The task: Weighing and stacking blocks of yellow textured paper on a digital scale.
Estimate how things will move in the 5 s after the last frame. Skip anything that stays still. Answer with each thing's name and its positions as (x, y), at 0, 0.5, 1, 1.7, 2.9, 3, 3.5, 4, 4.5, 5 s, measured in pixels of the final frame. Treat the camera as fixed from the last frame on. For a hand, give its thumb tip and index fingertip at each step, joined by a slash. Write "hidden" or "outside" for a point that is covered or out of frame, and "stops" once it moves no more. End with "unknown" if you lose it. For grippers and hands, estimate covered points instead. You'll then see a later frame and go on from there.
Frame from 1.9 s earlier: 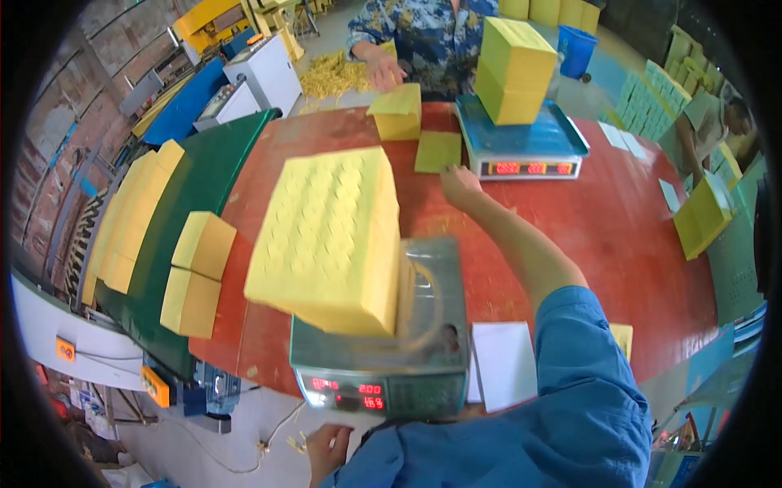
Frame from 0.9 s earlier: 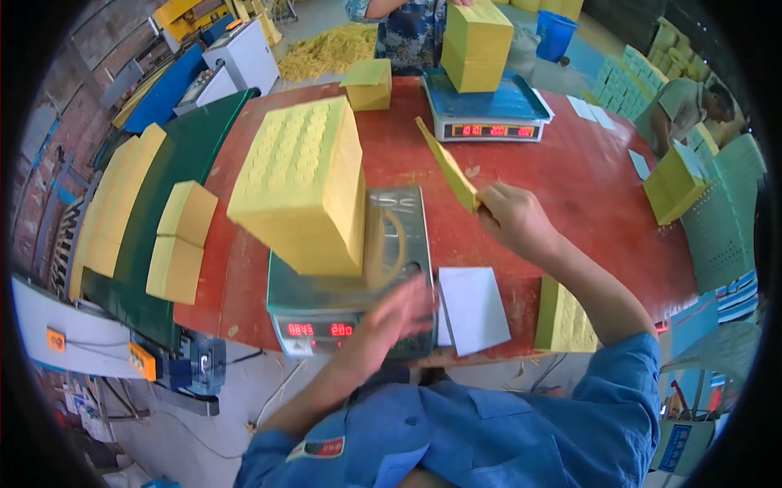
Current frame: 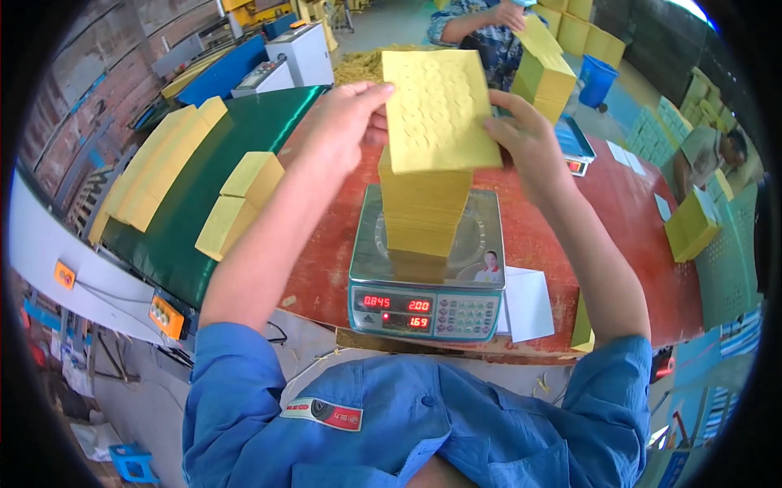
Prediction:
thin bundle of yellow paper sheets: (437, 110) (429, 126) (428, 132) (431, 133) hidden hidden hidden hidden hidden hidden
thin bundle of yellow paper sheets: hidden hidden hidden hidden hidden hidden (608, 305) (610, 306) (610, 323) (578, 294)
left hand: (395, 85)/(399, 98) (400, 106)/(394, 120) (400, 113)/(395, 128) (435, 160)/(449, 131) (602, 358)/(607, 341) (590, 349)/(599, 335) (592, 338)/(596, 329) (594, 340)/(598, 336) (597, 350)/(600, 349) (546, 314)/(542, 316)
right hand: (487, 123)/(483, 103) (465, 132)/(471, 116) (464, 145)/(474, 121) (495, 159)/(499, 141) (624, 374)/(622, 366) (610, 383)/(608, 376) (599, 388)/(596, 381) (604, 379)/(602, 373) (623, 348)/(613, 345) (605, 322)/(601, 318)

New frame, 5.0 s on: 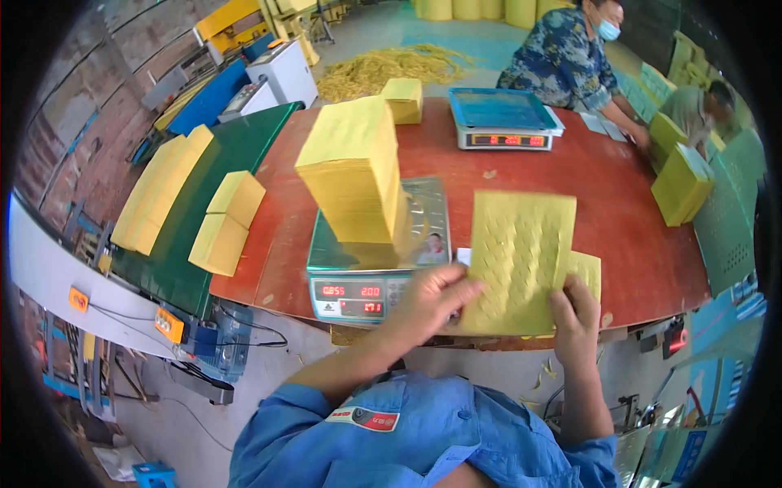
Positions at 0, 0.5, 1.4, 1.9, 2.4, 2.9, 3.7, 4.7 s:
thin bundle of yellow paper sheets: (519, 262) (343, 109) (355, 125) (350, 126) hidden hidden hidden hidden
few yellow paper sheets: hidden hidden hidden hidden hidden hidden (587, 282) (573, 308)
left hand: (478, 284)/(480, 288) (310, 109)/(312, 125) (325, 124)/(317, 143) (292, 126)/(293, 131) (224, 226)/(227, 222) (242, 240)/(246, 237) (573, 321)/(578, 308) (558, 348)/(563, 333)
right hand: (558, 292)/(554, 287) (374, 104)/(384, 94) (387, 123)/(396, 112) (397, 121)/(407, 107) (500, 199)/(487, 188) (494, 229)/(481, 219) (560, 386)/(558, 378) (579, 332)/(577, 331)

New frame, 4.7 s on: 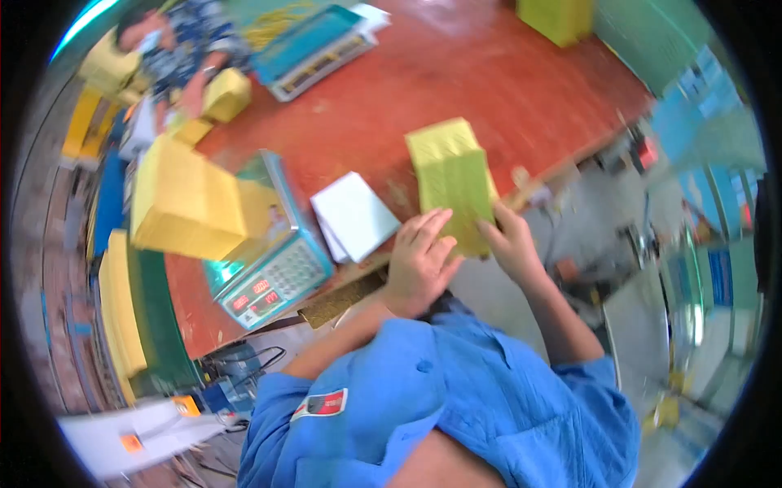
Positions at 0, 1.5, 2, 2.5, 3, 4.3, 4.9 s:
tall block of yellow embossed paper: (183, 201) (183, 201) (183, 201) (183, 201) (183, 201) (200, 231) (235, 206)
few yellow paper sheets: (456, 201) (158, 181) (159, 182) hidden hidden hidden hidden
left hand: (457, 254)/(451, 236) (144, 195)/(147, 210) (140, 199)/(148, 205) (124, 254)/(131, 247) (120, 205)/(125, 199) (156, 217)/(161, 192) (192, 244)/(197, 232)
right hand: (482, 221)/(483, 220) (167, 165)/(168, 139) (177, 167)/(168, 148) (239, 149)/(230, 138) (265, 161)/(256, 152) (258, 278)/(255, 286) (301, 216)/(311, 218)

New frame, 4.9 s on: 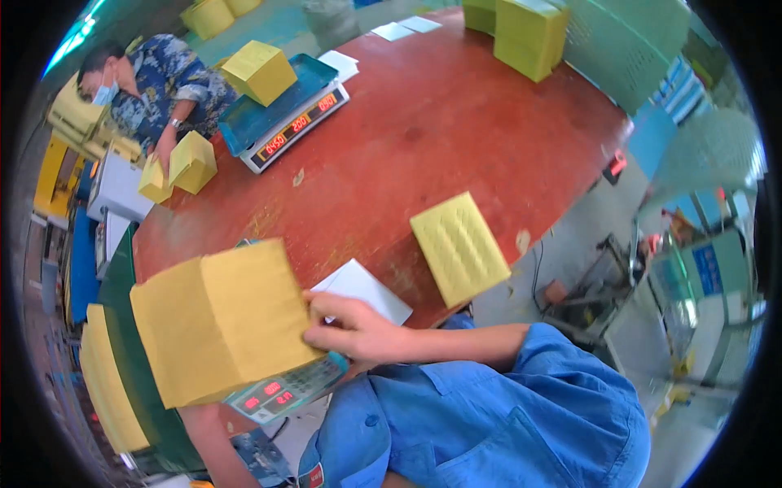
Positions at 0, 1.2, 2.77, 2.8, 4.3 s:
tall block of yellow embossed paper: (224, 321) (421, 131) (481, 97) (484, 97) (505, 45)
left hand: (184, 359)/(184, 340) (372, 133)/(370, 131) (487, 91)/(473, 65) (493, 87)/(482, 62) (486, 44)/(510, 18)
right hand: (308, 339)/(318, 335) (468, 116)/(457, 109) (510, 110)/(485, 114) (509, 110)/(485, 115) (503, 100)/(507, 104)

